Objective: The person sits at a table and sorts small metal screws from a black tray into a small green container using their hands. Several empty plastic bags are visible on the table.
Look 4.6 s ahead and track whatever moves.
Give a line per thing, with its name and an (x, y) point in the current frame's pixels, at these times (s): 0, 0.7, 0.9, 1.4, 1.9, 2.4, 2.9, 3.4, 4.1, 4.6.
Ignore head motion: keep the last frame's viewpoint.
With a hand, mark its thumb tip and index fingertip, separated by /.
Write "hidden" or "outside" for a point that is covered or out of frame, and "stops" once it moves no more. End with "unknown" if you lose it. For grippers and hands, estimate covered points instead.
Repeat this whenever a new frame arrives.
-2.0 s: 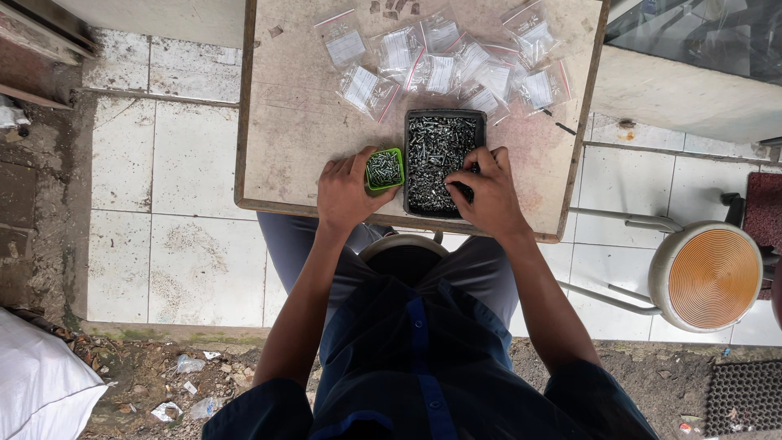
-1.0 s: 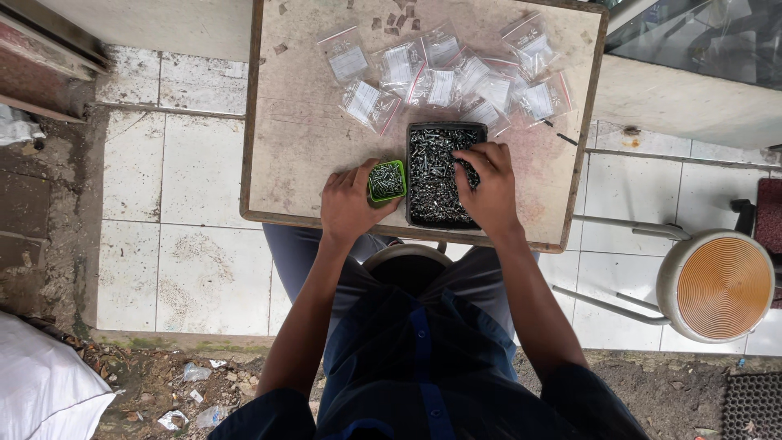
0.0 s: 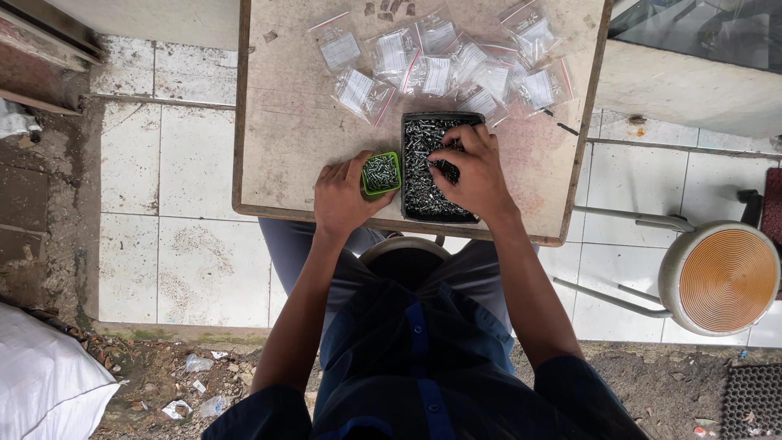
right hand: (432, 167)/(432, 161) (435, 164)/(434, 161) (436, 160)/(433, 161) (409, 170)/(400, 168) (443, 190)/(437, 184) (440, 189)/(433, 185) (434, 196)/(434, 194) (442, 186)/(437, 188) (437, 197)/(435, 196) (435, 195)/(439, 196)

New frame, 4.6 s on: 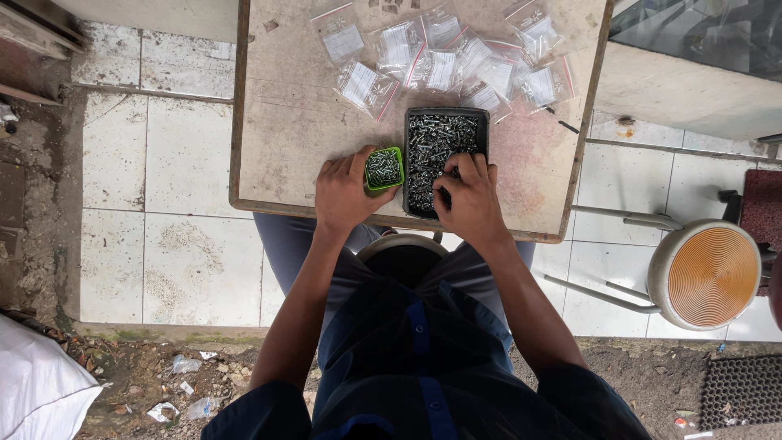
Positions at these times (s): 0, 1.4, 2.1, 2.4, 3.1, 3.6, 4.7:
right hand: (438, 192)/(441, 193) (464, 163)/(459, 153) (444, 180)/(444, 179) (450, 177)/(446, 173) (444, 156)/(436, 152) (448, 149)/(442, 136) (452, 188)/(458, 182)

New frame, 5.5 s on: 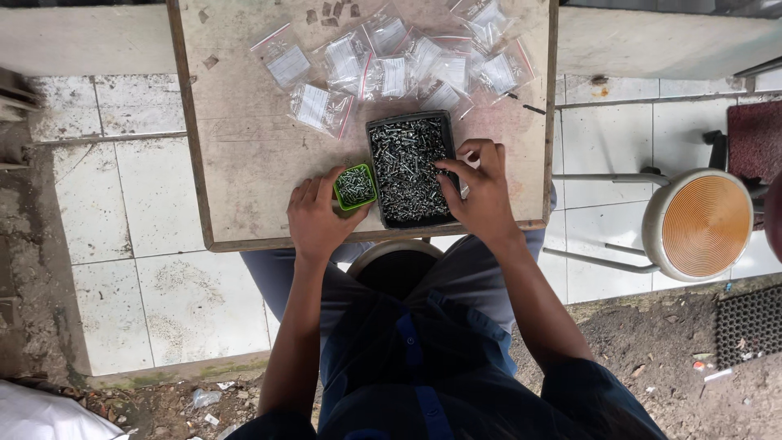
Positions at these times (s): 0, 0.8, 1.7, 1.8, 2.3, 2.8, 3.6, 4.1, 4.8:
right hand: (439, 174)/(437, 166) (443, 190)/(440, 186) (441, 183)/(442, 191) (437, 180)/(435, 189) (460, 173)/(453, 171) (449, 183)/(446, 181) (445, 185)/(444, 182) (440, 184)/(443, 184) (443, 169)/(440, 162)

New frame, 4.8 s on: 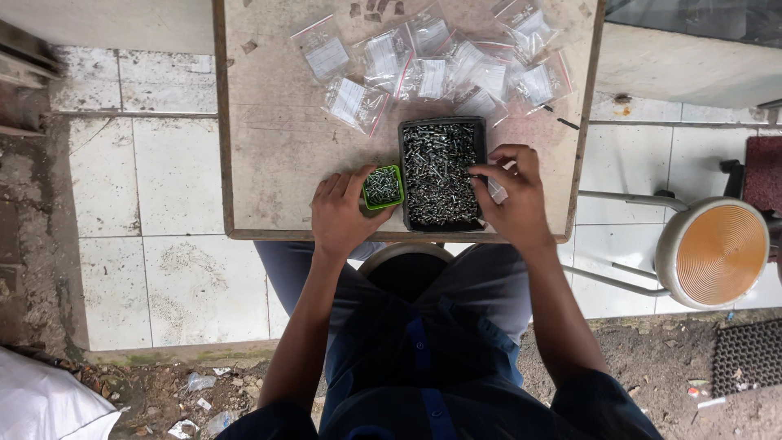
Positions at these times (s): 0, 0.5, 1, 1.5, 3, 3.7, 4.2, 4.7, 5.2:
left hand: (394, 201)/(373, 163) (396, 200)/(373, 164) (396, 200)/(373, 164) (396, 199)/(373, 163) (466, 200)/(464, 186) (461, 184)/(464, 179) (465, 181)/(469, 179) (382, 195)/(386, 190) (421, 194)/(425, 185)
right hand: (474, 177)/(473, 170) (464, 192)/(467, 189) (454, 184)/(459, 183) (474, 184)/(481, 169) (507, 192)/(498, 188) stops

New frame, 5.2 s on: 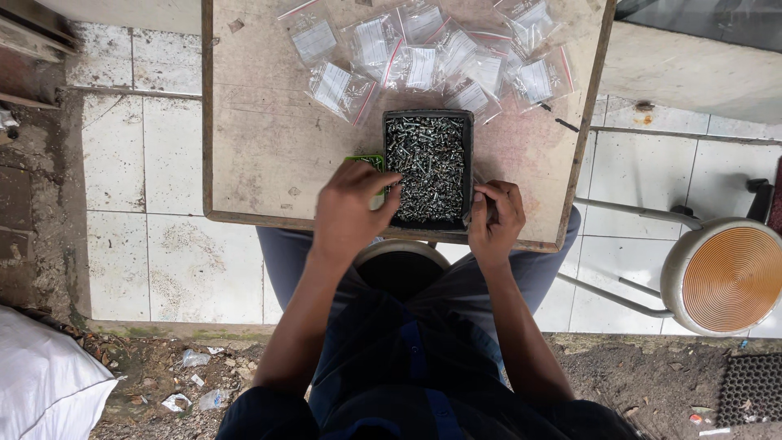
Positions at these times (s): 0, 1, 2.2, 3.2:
left hand: (399, 187)/(403, 178) (429, 170)/(427, 160) (431, 177)/(429, 181) (417, 171)/(421, 169)

